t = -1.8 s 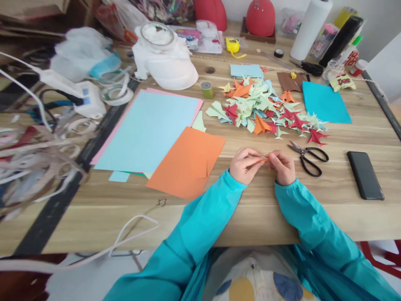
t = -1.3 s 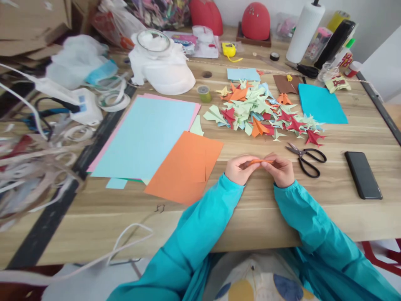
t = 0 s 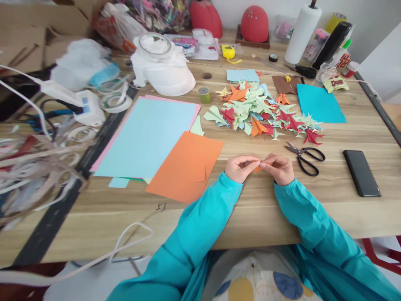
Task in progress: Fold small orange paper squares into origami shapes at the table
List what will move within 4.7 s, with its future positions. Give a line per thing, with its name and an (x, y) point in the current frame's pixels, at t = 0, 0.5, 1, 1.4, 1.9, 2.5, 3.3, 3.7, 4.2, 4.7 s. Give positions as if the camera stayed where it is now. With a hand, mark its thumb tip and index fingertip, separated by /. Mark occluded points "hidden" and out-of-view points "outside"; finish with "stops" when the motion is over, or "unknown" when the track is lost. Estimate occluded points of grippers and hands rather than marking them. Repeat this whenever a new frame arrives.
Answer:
small orange origami paper: (258, 167) (258, 166) (258, 160) (259, 162) (258, 164) (261, 161) (259, 159) (256, 157) (259, 162) (256, 165)
left hand: (261, 163)/(261, 163) (261, 162)/(261, 165) (262, 163)/(261, 161) (261, 164)/(260, 164) (260, 160)/(259, 160) (262, 165)/(261, 160) (255, 154)/(256, 151) (259, 158)/(256, 155) (261, 161)/(258, 162) (261, 160)/(258, 163)
right hand: (260, 166)/(263, 166) (260, 166)/(262, 167) (262, 164)/(264, 162) (263, 163)/(265, 165) (263, 163)/(265, 164) (261, 164)/(264, 162) (268, 157)/(265, 157) (263, 161)/(264, 153) (259, 165)/(260, 164) (259, 165)/(260, 165)

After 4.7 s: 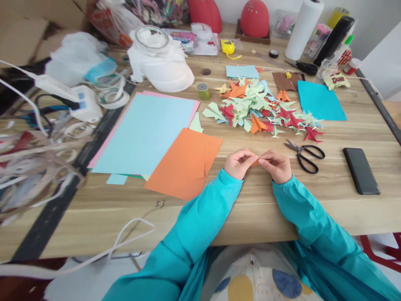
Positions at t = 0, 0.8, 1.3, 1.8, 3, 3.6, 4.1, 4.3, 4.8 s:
small orange origami paper: (256, 162) (254, 162) (255, 163) (254, 154) (259, 154) (259, 155) (256, 154) (256, 157) (259, 158)
left hand: (260, 157)/(257, 160) (255, 154)/(255, 159) (257, 153)/(253, 162) (255, 153)/(251, 152) (257, 158)/(256, 150) (258, 159)/(257, 150) (253, 150)/(253, 151) (256, 152)/(252, 148) (261, 159)/(256, 151)
right hand: (259, 162)/(260, 162) (262, 159)/(263, 163) (261, 158)/(263, 162) (259, 158)/(261, 159) (265, 153)/(262, 150) (264, 154)/(262, 151) (260, 158)/(260, 151) (258, 161)/(260, 152) (260, 158)/(263, 162)

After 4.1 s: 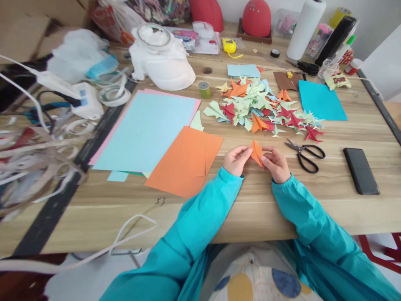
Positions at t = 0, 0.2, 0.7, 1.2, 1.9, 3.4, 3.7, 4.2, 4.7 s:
small orange origami paper: (257, 153) (256, 156) (259, 157) (264, 155) (261, 154) (254, 166) (253, 166) (258, 161) (261, 158)
left hand: (254, 149)/(253, 149) (256, 151)/(252, 147) (261, 157)/(256, 150) (262, 162)/(261, 155) (259, 156)/(257, 152) (258, 153)/(258, 158) (254, 149)/(257, 156) (259, 155)/(256, 153) (262, 159)/(258, 156)
right hand: (261, 157)/(261, 150) (258, 160)/(260, 151) (260, 156)/(264, 161) (268, 150)/(270, 158) (262, 156)/(264, 153) (254, 164)/(259, 168) (255, 165)/(260, 170) (260, 158)/(260, 162) (262, 156)/(264, 162)

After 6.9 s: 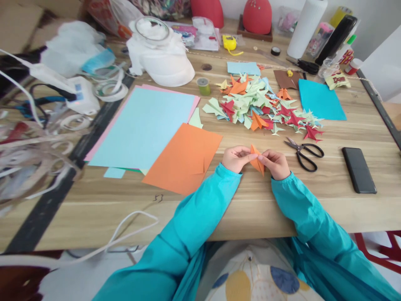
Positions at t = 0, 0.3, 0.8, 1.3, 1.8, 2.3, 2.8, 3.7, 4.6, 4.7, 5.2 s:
left hand: (259, 155)/(254, 153) (255, 151)/(254, 151) (262, 157)/(256, 152) (259, 154)/(256, 150) (254, 148)/(248, 132) (257, 151)/(257, 147) (257, 153)/(256, 149) (257, 155)/(259, 152) (263, 158)/(261, 153) (264, 159)/(261, 154) (261, 157)/(258, 152)
right hand: (258, 157)/(260, 162) (258, 157)/(263, 163) (261, 153)/(264, 160) (265, 150)/(265, 159) (260, 156)/(263, 152) (260, 160)/(259, 155) (258, 158)/(259, 155) (258, 157)/(262, 158) (262, 152)/(267, 155) (262, 153)/(266, 156) (263, 152)/(263, 155)

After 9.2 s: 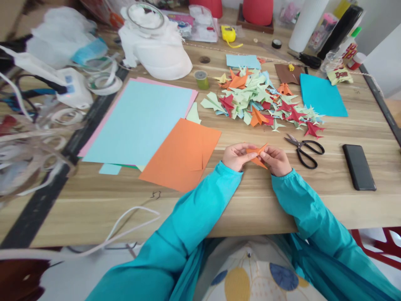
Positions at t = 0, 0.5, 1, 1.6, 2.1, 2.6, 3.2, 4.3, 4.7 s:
small orange origami paper: (258, 156) (257, 155) (259, 151) (256, 147) (257, 151) (263, 149) (266, 150) (268, 150) (268, 154)
left hand: (259, 154)/(257, 148) (260, 153)/(256, 148) (258, 151)/(257, 139) (257, 150)/(253, 134) (259, 150)/(256, 143) (257, 155)/(265, 152) (258, 158)/(267, 155) (262, 162)/(266, 159) (260, 153)/(261, 152)
right hand: (260, 153)/(259, 157) (258, 154)/(259, 156) (263, 150)/(263, 153) (267, 146)/(262, 144) (257, 154)/(257, 153) (264, 149)/(264, 150) (264, 150)/(262, 149) (264, 151)/(263, 148) (264, 151)/(266, 149)

